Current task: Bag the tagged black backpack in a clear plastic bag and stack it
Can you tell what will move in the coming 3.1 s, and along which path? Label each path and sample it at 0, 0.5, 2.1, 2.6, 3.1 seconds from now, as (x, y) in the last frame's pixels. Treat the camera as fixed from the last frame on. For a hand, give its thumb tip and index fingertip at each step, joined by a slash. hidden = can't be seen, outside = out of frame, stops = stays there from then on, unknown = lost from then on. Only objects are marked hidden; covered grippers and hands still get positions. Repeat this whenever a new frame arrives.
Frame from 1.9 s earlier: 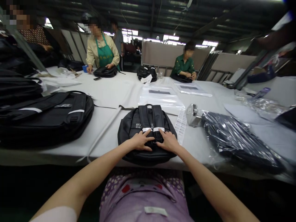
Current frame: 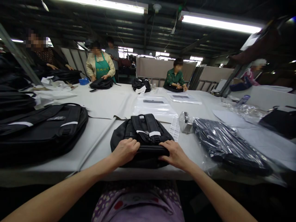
black backpack with white strap bands: (142, 139) (143, 140) hidden hidden (140, 146)
left hand: (139, 149)/(136, 149) (149, 180)/(154, 166) unknown
right hand: (160, 155)/(159, 145) (160, 156)/(157, 153) unknown

